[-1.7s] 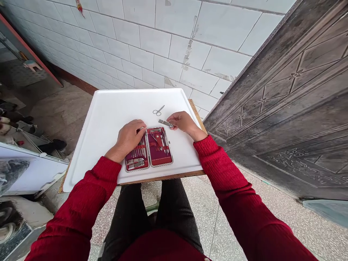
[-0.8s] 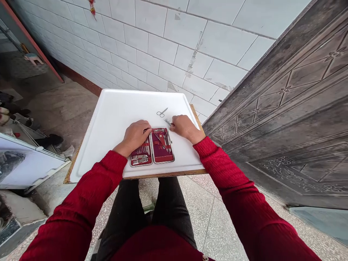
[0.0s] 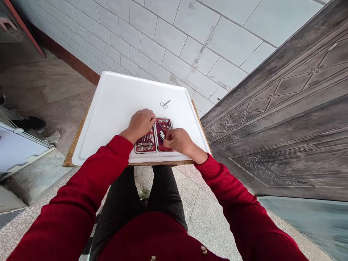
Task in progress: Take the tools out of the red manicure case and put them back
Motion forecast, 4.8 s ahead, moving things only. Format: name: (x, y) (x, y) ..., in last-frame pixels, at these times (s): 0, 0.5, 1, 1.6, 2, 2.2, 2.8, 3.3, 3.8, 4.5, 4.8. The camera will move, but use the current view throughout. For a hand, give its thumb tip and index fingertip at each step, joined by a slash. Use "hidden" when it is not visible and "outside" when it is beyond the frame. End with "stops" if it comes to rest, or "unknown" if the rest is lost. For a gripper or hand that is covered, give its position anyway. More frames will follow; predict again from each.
small silver scissors: (165, 104) (165, 104) (163, 104) (164, 108) (169, 110) (170, 110) (169, 108) (174, 148) (169, 147) (167, 143) (166, 141)
right hand: (166, 143)/(168, 144) (158, 135)/(162, 138) (165, 106)/(165, 109) (167, 111)/(165, 113) (172, 113)/(175, 118) (169, 114)/(172, 117) (171, 115)/(170, 114) (177, 154)/(180, 156) (170, 154)/(176, 156) (166, 147)/(169, 150) (166, 143)/(171, 147)

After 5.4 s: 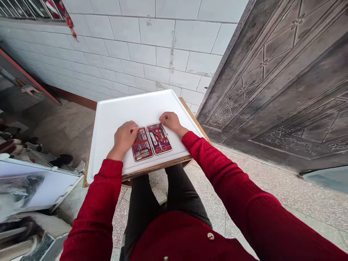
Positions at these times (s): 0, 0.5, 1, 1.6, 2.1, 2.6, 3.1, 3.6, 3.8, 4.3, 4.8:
large silver nail clipper: (143, 154) (143, 154) (143, 154) (143, 154) (143, 154) (143, 154) (143, 154) (146, 154) (146, 154) (148, 152) (167, 114)
left hand: (137, 128)/(139, 129) (136, 161)/(134, 153) (138, 161)/(135, 154) (138, 161)/(137, 154) (142, 155)/(139, 150) (133, 169)/(133, 164) (132, 174)/(135, 171) (130, 143)/(134, 142) (131, 131)/(134, 129) (133, 135)/(136, 133) (132, 134)/(135, 132)
right hand: (161, 119)/(161, 121) (161, 120)/(159, 123) (162, 122)/(158, 125) (160, 123)/(158, 124) (161, 118)/(156, 120) (160, 119)/(157, 121) (160, 120)/(157, 122) (149, 150)/(147, 147) (148, 154)/(148, 152) (152, 152)/(153, 150) (171, 117)/(172, 117)

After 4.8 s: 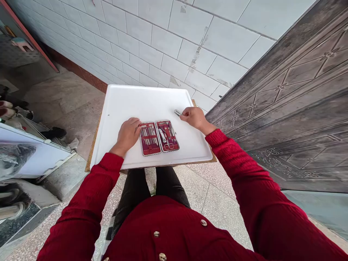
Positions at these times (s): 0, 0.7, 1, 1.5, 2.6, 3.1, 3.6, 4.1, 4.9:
flat pointed metal tool: hidden hidden hidden (142, 131) (145, 129) (149, 118) (146, 115) stops
thin metal manicure tool: hidden hidden hidden hidden hidden hidden hidden (146, 128) (151, 117)
right hand: (181, 117)/(182, 118) (151, 129)/(152, 131) (144, 130)/(148, 129) (144, 133)/(143, 134) (143, 122)/(143, 126) (147, 113)/(146, 115) (148, 134)/(150, 130) (148, 134)/(150, 137) (148, 112)/(149, 115)

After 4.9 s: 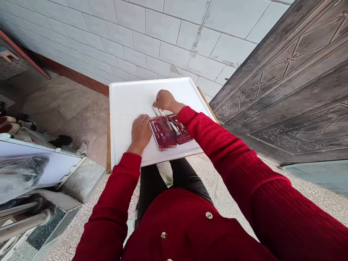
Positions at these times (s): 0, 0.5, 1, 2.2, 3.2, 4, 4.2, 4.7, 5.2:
large silver nail clipper: (184, 107) (184, 107) (184, 107) (182, 107) (154, 103) stops
thin metal manicure tool: (159, 111) (155, 112) hidden (151, 109) stops
thin metal manicure tool: hidden hidden hidden hidden hidden (154, 123) (154, 122) (154, 114) (151, 111)
right hand: (155, 106)/(156, 109) (151, 113)/(157, 111) unknown

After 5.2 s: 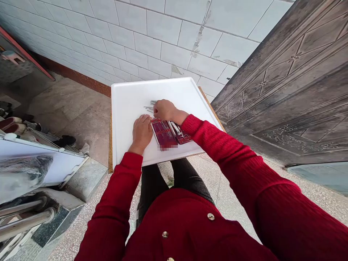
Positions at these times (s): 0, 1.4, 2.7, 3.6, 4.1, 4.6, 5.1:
right hand: (156, 115)/(156, 116) (156, 122)/(156, 126) (154, 117)/(155, 124) (156, 124)/(156, 123) (158, 128)/(155, 130) (158, 129)/(155, 126) (154, 124)/(153, 127)

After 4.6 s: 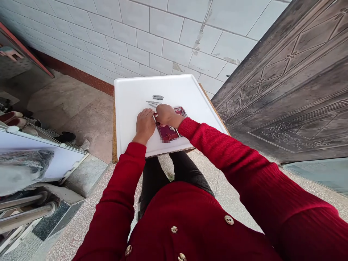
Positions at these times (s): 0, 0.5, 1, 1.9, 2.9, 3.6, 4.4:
thin metal manicure tool: (157, 117) (156, 118) (148, 102) (153, 104) stops
thin metal manicure tool: hidden hidden hidden (164, 119) (158, 106) (153, 107) (156, 107)
right hand: (160, 123)/(157, 121) (156, 118)/(155, 121) (152, 103)/(149, 103) (166, 118)/(164, 119) (158, 106)/(156, 108) (156, 108)/(155, 107) (167, 118)/(168, 119)

